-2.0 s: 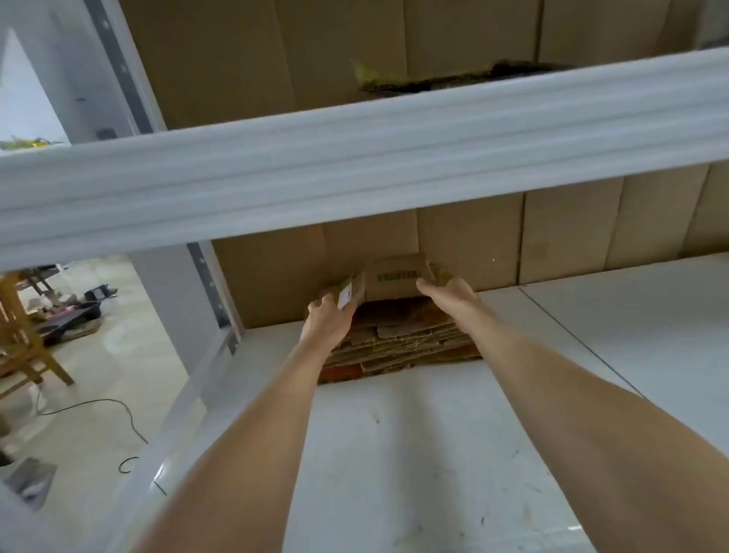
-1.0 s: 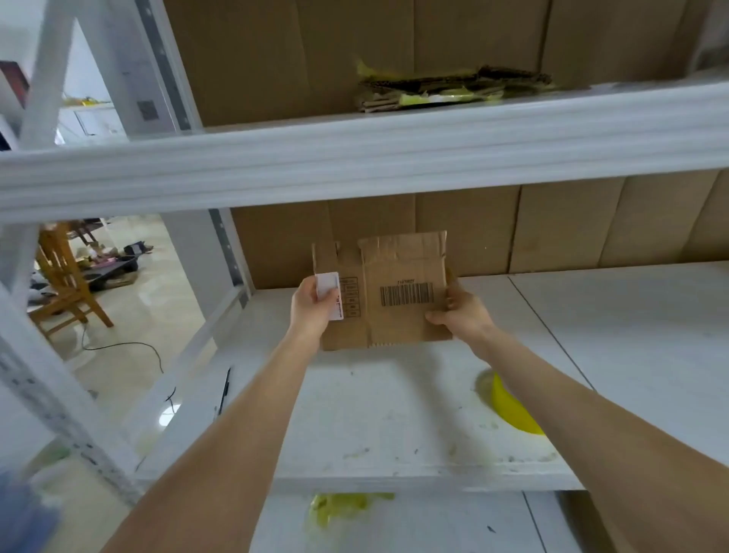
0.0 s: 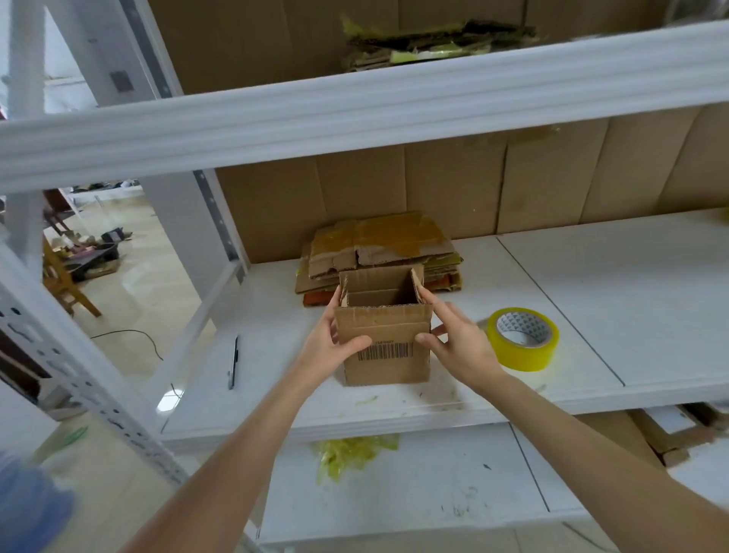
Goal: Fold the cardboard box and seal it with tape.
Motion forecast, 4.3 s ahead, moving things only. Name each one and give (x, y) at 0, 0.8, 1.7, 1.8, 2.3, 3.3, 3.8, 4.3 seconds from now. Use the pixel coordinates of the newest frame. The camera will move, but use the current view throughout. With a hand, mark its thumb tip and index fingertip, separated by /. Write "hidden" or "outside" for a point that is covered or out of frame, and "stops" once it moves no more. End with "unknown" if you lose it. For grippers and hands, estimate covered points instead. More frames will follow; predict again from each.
yellow tape roll: (523, 339) (523, 339) (523, 339) (523, 339) (513, 345) (395, 274) (388, 271) (394, 273)
left hand: (372, 339)/(340, 288) (359, 306)/(323, 255) (369, 330)/(367, 290) (374, 326)/(368, 286) (372, 326)/(370, 287) (345, 262)/(351, 286) (342, 268)/(344, 282) (329, 282)/(332, 294)
right hand: (416, 333)/(419, 283) (410, 305)/(428, 281) (394, 326)/(398, 295) (395, 322)/(396, 292) (483, 309)/(496, 301) (363, 251)/(362, 251) (394, 273)/(396, 234) (388, 268)/(381, 236)

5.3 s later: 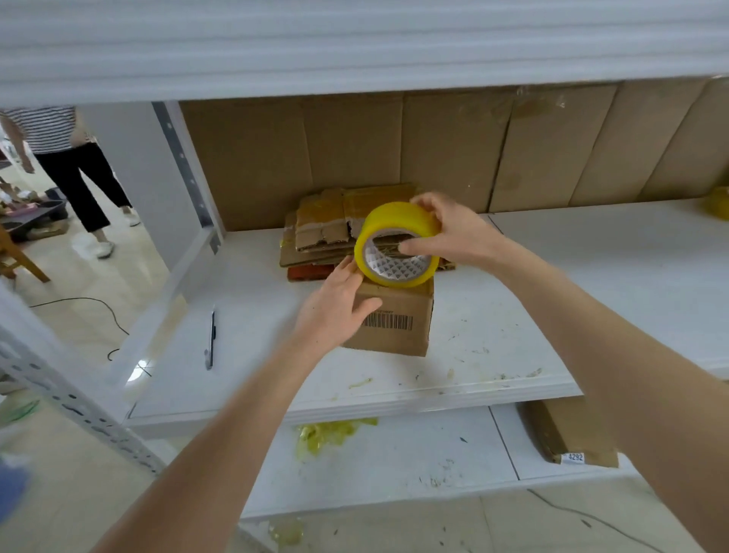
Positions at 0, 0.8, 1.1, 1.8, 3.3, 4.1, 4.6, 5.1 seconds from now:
small cardboard box: (390, 316) (389, 301) (390, 299) (372, 296) (349, 280) stops
yellow tape roll: (398, 246) (495, 269) (468, 314) (452, 318) (409, 320) (444, 322) stops
thin utility knife: (212, 339) (212, 339) (212, 339) (212, 339) (247, 292) (397, 264) (386, 265) (393, 270)
left hand: (381, 294)/(370, 258) (369, 291)/(371, 253) (384, 296)/(380, 260) (413, 290)/(411, 256) (238, 314)/(241, 303) (379, 272)/(374, 272) (375, 269)/(368, 271) (367, 286)/(387, 271)
right hand: (394, 243)/(406, 201) (488, 257)/(466, 227) (461, 303)/(444, 276) (434, 284)/(432, 283) (396, 281)/(399, 281) (414, 277)/(414, 285) (415, 281)/(416, 285) (417, 282)/(417, 290)

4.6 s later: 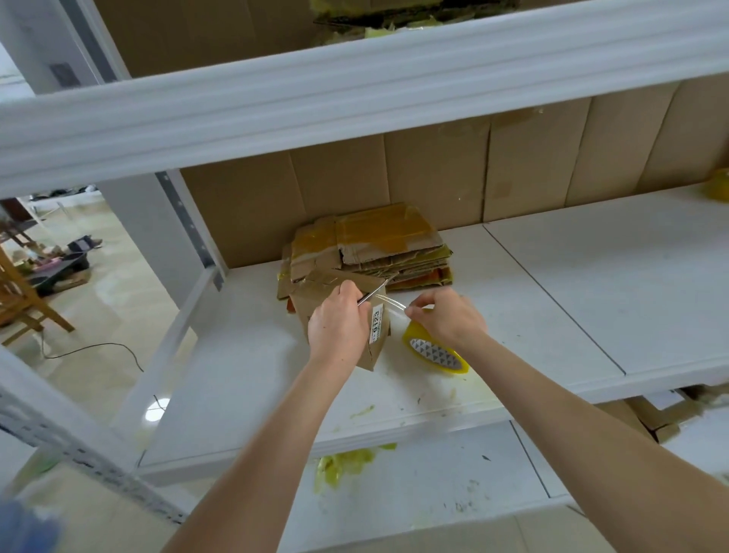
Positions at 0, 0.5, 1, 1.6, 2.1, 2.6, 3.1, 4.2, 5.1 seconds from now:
small cardboard box: (339, 312) (339, 312) (339, 312) (339, 312) (339, 312) (342, 311) (377, 307) stops
yellow tape roll: (435, 347) (433, 348) (433, 349) (430, 355) (421, 327) (421, 322) (450, 325) (446, 341) (444, 338)
thin utility knife: (372, 292) (377, 297) hidden hidden (278, 308) (264, 383) stops
left hand: (364, 296)/(358, 298) (355, 315)/(374, 297) (363, 320)/(376, 312) (352, 329)/(369, 323) (268, 323)/(270, 315) (365, 277)/(347, 253) (385, 306)/(390, 278) (405, 291)/(407, 292) (327, 297)/(333, 297)
right hand: (407, 303)/(409, 306) (409, 304)/(410, 312) (413, 302)/(409, 312) (403, 311)/(405, 316) (410, 280)/(412, 291) (417, 281)/(415, 281) (446, 285)/(445, 284) (439, 327)/(451, 339) (432, 327)/(437, 334)

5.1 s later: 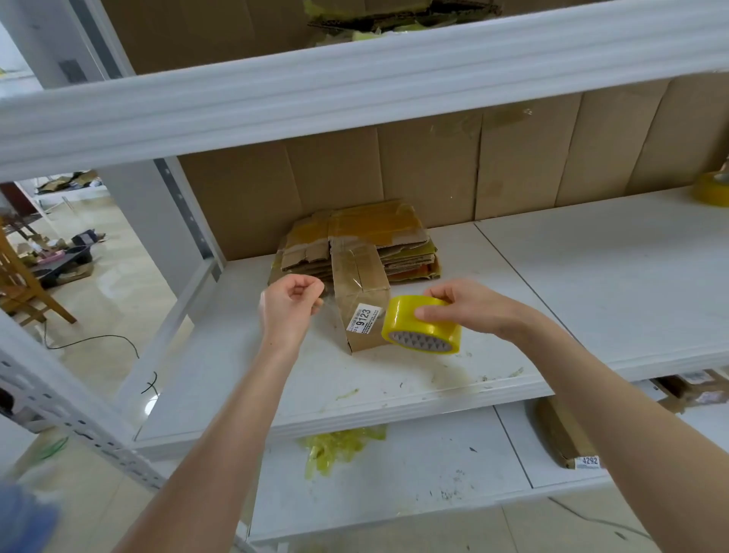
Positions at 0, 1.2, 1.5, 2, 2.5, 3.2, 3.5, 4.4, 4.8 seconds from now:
small cardboard box: (361, 294) (361, 294) (361, 294) (361, 294) (353, 297) (344, 300) (342, 301) (343, 292) (343, 292)
yellow tape roll: (423, 324) (432, 284) (425, 283) (407, 291) (403, 315) (409, 314) (405, 307) (405, 324) (407, 330)
thin utility knife: (253, 362) (253, 362) (253, 362) (253, 362) (253, 362) (253, 362) (253, 362) (287, 297) (366, 295)
left hand: (315, 284)/(320, 284) (317, 297)/(307, 288) (322, 297)/(311, 288) (328, 296)/(310, 277) (327, 290)/(321, 276) (332, 295)/(339, 279) (327, 293)/(337, 273) (277, 314)/(275, 311) (344, 316)/(357, 291)
right hand: (412, 313)/(417, 320) (421, 272)/(417, 264) (415, 272)/(412, 264) (393, 282)/(398, 274) (382, 301)/(388, 293) (391, 302)/(394, 291) (389, 293)/(387, 280) (385, 293)/(383, 286) (386, 291)/(387, 293)

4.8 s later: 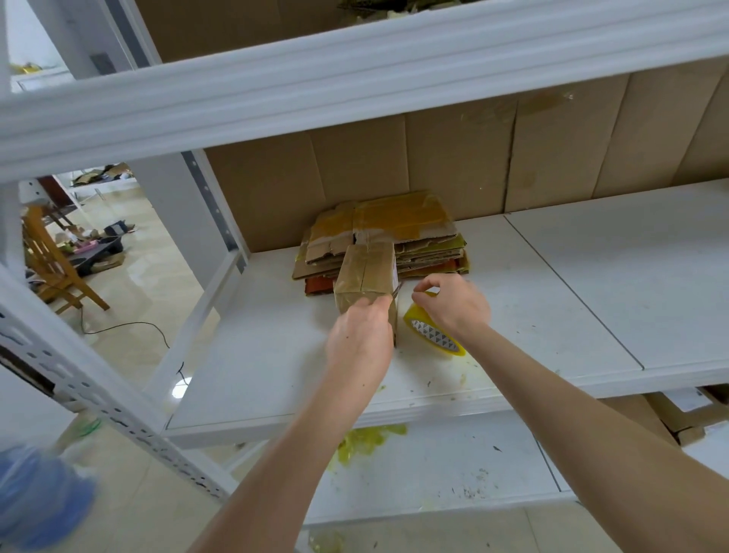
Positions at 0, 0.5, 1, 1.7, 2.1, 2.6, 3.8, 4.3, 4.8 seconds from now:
yellow tape roll: (435, 327) (436, 330) (438, 324) (440, 325) (470, 299) (449, 303) (519, 315) (521, 307) (529, 306)
thin utility knife: (395, 292) (398, 296) (395, 288) (390, 277) (378, 276) (290, 315) (286, 354) stops
left hand: (372, 313)/(386, 287) (375, 315)/(387, 299) (372, 324)/(386, 309) (373, 288)/(377, 272) (363, 289)/(366, 274) (281, 329)/(283, 317) (503, 275)/(503, 271) (504, 272)/(509, 278) (473, 272)/(464, 279)
right hand: (414, 287)/(414, 288) (417, 286)/(416, 292) (430, 278)/(428, 286) (422, 282)/(422, 292) (449, 276)/(440, 281) (445, 264)/(443, 268) (508, 284)/(520, 263) (512, 286)/(517, 264) (508, 309)/(498, 289)

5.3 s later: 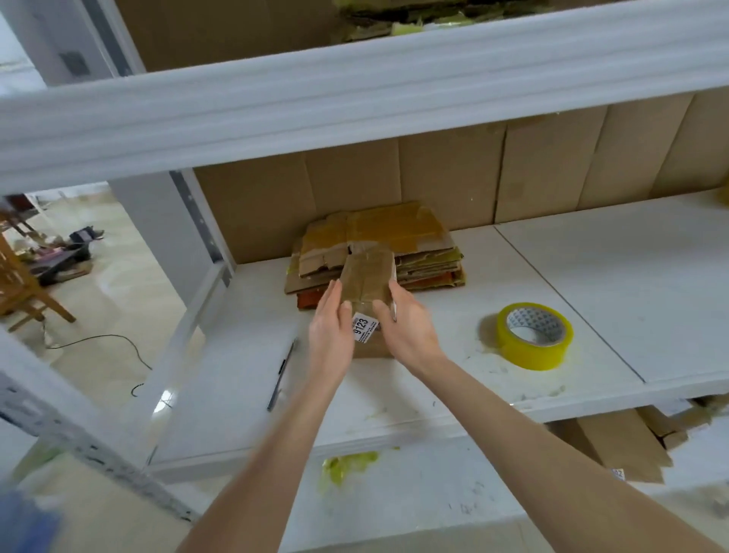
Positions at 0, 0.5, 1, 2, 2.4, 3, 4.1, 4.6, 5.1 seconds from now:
small cardboard box: (368, 301) (402, 318) (402, 316) (401, 318) (399, 317) (402, 318) (400, 318) (410, 312) (442, 337)
left hand: (341, 302)/(337, 281) (380, 307)/(369, 293) (406, 317)/(387, 284) (384, 324)/(368, 284) (376, 321)/(383, 323) (363, 308)/(370, 299) (364, 305)/(382, 307) (389, 293)/(390, 289) (406, 306)/(436, 285)
right hand: (378, 297)/(378, 277) (422, 297)/(426, 298) (406, 319)/(420, 297) (433, 326)/(425, 297) (418, 312)/(426, 304) (425, 299)/(422, 303) (427, 308)/(419, 297) (450, 301)/(434, 301) (463, 287)/(463, 265)

